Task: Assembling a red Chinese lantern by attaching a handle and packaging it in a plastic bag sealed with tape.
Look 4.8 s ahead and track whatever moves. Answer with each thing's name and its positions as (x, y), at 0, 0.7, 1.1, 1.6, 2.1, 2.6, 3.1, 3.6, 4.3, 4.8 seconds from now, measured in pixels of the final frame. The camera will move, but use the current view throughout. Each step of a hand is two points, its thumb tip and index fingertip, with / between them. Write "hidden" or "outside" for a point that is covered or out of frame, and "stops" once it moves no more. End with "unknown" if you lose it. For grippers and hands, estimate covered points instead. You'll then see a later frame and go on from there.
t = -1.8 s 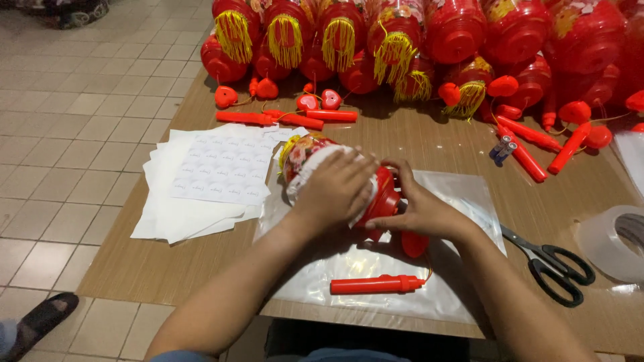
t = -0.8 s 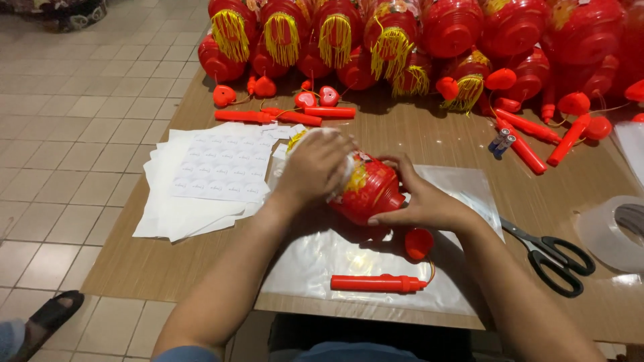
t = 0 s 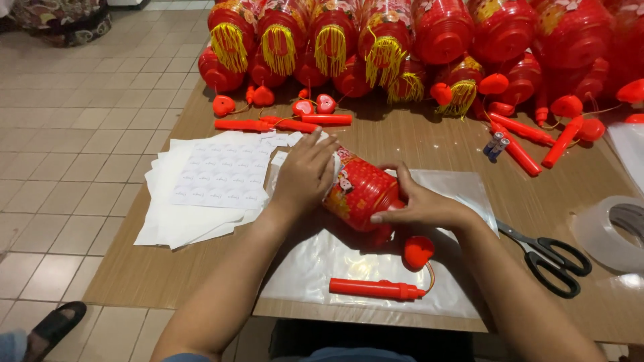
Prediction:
red lantern with yellow tassel: (350, 185) (350, 186) (349, 184) (340, 183) (347, 184) (344, 182) (337, 172) (341, 168) (345, 171) (376, 119)
crumpled white wipe: (324, 159) (306, 162) (329, 171) (337, 183) (323, 171) (316, 162) (340, 177) (349, 175) (343, 174) (350, 182)
left hand: (335, 161)/(341, 145) (336, 166)/(345, 147) (344, 171)/(352, 152) (374, 199)/(390, 176) (358, 183)/(372, 160) (326, 158)/(335, 139) (376, 193)/(385, 173) (376, 182)/(374, 154) (381, 199)/(380, 163) (357, 181)/(342, 143)
right hand: (368, 226)/(374, 171) (371, 229)/(376, 169) (373, 232)/(376, 167) (372, 232)/(377, 164) (368, 228)/(380, 164) (371, 235)/(375, 161) (368, 227)/(378, 157) (362, 220)/(375, 150) (380, 172)/(384, 171) (401, 157)/(360, 164)

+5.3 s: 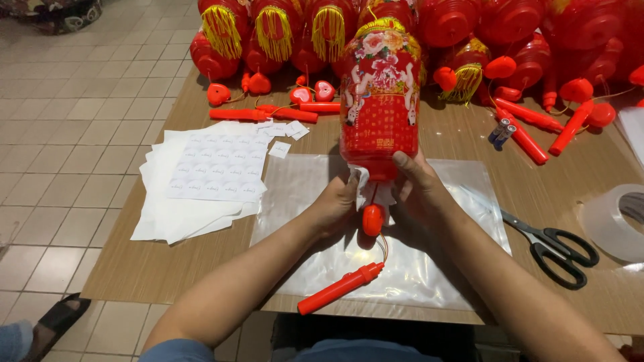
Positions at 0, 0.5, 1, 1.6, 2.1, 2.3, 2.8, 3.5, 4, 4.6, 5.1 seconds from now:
red lantern with yellow tassel: (380, 103) (402, 98) (418, 109) (409, 116) (395, 126) (399, 124) (409, 117) (355, 157) (357, 155) (363, 159) (371, 152)
crumpled white wipe: (364, 189) (359, 175) (352, 162) (331, 148) (344, 171) (341, 167) (347, 165) (304, 148) (249, 116) (304, 139) (307, 132)
left hand: (374, 173)/(387, 176) (375, 181)/(358, 155) (366, 158)/(365, 157) (346, 160)/(347, 152) (367, 188)/(348, 166) (377, 193)/(348, 162) (372, 187)/(356, 162) (316, 159)/(296, 119) (275, 140)/(261, 106) (327, 155)/(318, 118) (327, 149)/(318, 124)
right hand: (384, 146)/(385, 123) (382, 153)/(402, 126) (407, 133)/(388, 133) (441, 121)/(391, 122) (420, 125)/(375, 133) (415, 128)/(379, 136) (424, 122)/(391, 125) (374, 217)/(381, 134) (376, 210)/(383, 120) (380, 211)/(385, 129) (387, 201)/(393, 124)

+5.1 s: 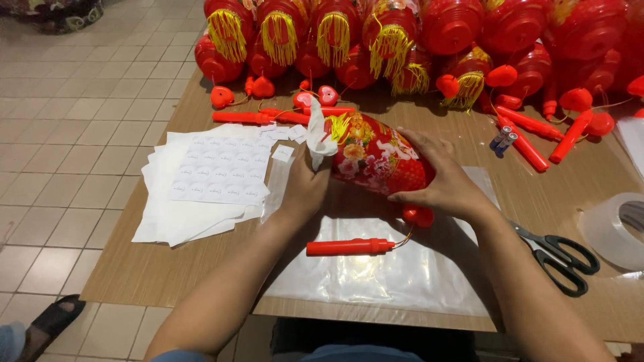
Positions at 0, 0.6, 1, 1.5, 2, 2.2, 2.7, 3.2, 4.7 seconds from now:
red lantern with yellow tassel: (377, 157) (379, 148) (379, 144) (403, 119) (381, 146) (387, 147) (389, 153) (383, 170) (422, 135)
red plastic lantern handle: (349, 247) (349, 247) (349, 247) (349, 247) (349, 247) (349, 247) (374, 251) (401, 277) hidden
crumpled white wipe: (319, 136) (326, 138) (318, 125) (258, 114) (248, 134) (238, 151) stops
left hand: (334, 153)/(325, 128) (332, 152)/(326, 125) (331, 152)/(332, 135) (256, 119)/(248, 103) (265, 124)/(246, 105) (277, 124)/(272, 113) (285, 127)/(283, 122) (370, 200)/(377, 152) (368, 189)/(360, 132)
right hand: (393, 205)/(400, 129) (395, 199)/(403, 126) (395, 197)/(404, 126) (407, 173)/(437, 102) (396, 190)/(412, 123) (397, 183)/(414, 128) (401, 267)/(396, 227) (425, 276)/(424, 258) (471, 143)/(439, 138)

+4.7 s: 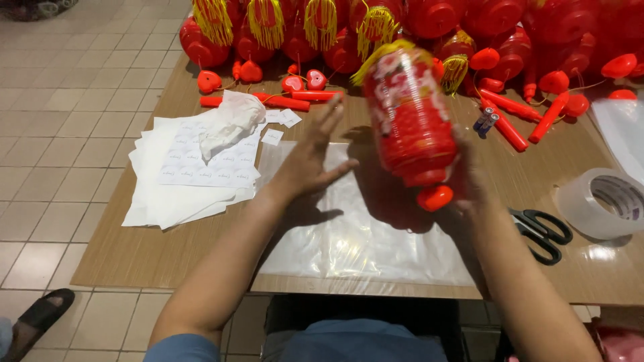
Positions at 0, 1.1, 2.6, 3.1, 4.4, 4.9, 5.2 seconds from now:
red lantern with yellow tassel: (409, 114) (582, 77) (542, 89) (516, 196) (503, 312) (465, 271) (441, 256)
red plastic lantern handle: hidden hidden hidden (583, 145) (514, 254) (498, 235) (492, 232)
clear plastic bag: (362, 214) (357, 173) (382, 181) (373, 174) (374, 192) (378, 190) (364, 182)
left hand: (357, 167)/(349, 111) (280, 86)/(276, 84) (416, 275)/(431, 233) (398, 220)/(418, 209) (411, 186)/(434, 173) (415, 205)/(443, 201) (444, 223)/(457, 196)
right hand: (454, 119)/(425, 117) outside/(590, 75) (600, 126)/(551, 80) (579, 271)/(555, 172) (583, 360)/(511, 266) (496, 292)/(481, 230) (455, 281)/(456, 220)

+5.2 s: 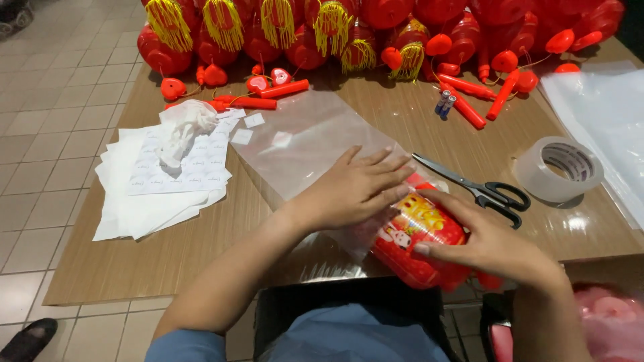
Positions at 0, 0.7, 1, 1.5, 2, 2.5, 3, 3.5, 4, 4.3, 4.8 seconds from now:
red lantern with yellow tassel: (408, 229) (357, 210) (378, 219) (373, 197) (360, 141) (348, 121) (337, 133) (328, 131) (314, 129) stops
red plastic lantern handle: (425, 187) (383, 171) (389, 170) (398, 165) (396, 108) (379, 77) (372, 100) (364, 130) (344, 134) (325, 138) (325, 138)
clear plastic bag: (327, 166) (327, 169) (329, 165) (357, 157) (374, 150) (366, 142) (358, 164) (353, 175) (348, 173) (342, 170) (339, 175)
left hand: (403, 195)/(415, 170) (398, 211)/(403, 196) (403, 208)/(410, 192) (422, 209)/(434, 197) (450, 239)/(455, 230) (442, 259)/(455, 248) (411, 246)/(430, 217) (335, 258)/(355, 230) (312, 253)/(328, 229) (312, 253)/(325, 229) (290, 257)/(299, 230)
right hand: (420, 249)/(419, 194) (385, 252)/(394, 193) (407, 229)/(404, 190) (398, 225)/(421, 182) (365, 179)/(394, 145) (349, 143)/(382, 116) (349, 143)/(360, 109) (354, 152)/(358, 135) (360, 191)/(359, 178) (305, 110)/(290, 105) (375, 257)/(366, 228)

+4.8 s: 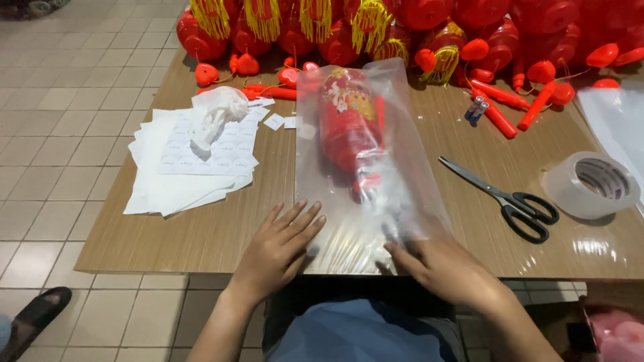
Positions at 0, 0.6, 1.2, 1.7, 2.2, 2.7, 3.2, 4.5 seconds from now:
roll of clear tape: (592, 185) (592, 185) (574, 164) (401, 59) (383, 60) (384, 66) (384, 64) (380, 69)
left hand: (312, 246)/(324, 220) (283, 214)/(293, 201) (344, 138)/(354, 133) (381, 55)/(370, 28) (366, 18)/(371, 36) (376, 39)/(380, 36) (380, 54)/(381, 48) (377, 40)/(378, 35)
right hand: (396, 255)/(387, 226) (552, 187)/(560, 169) (552, 174)/(573, 167) (407, 112)/(423, 97) (381, 109)/(376, 77) (387, 113)/(381, 84) (387, 112)/(384, 88) (384, 114)/(382, 93)

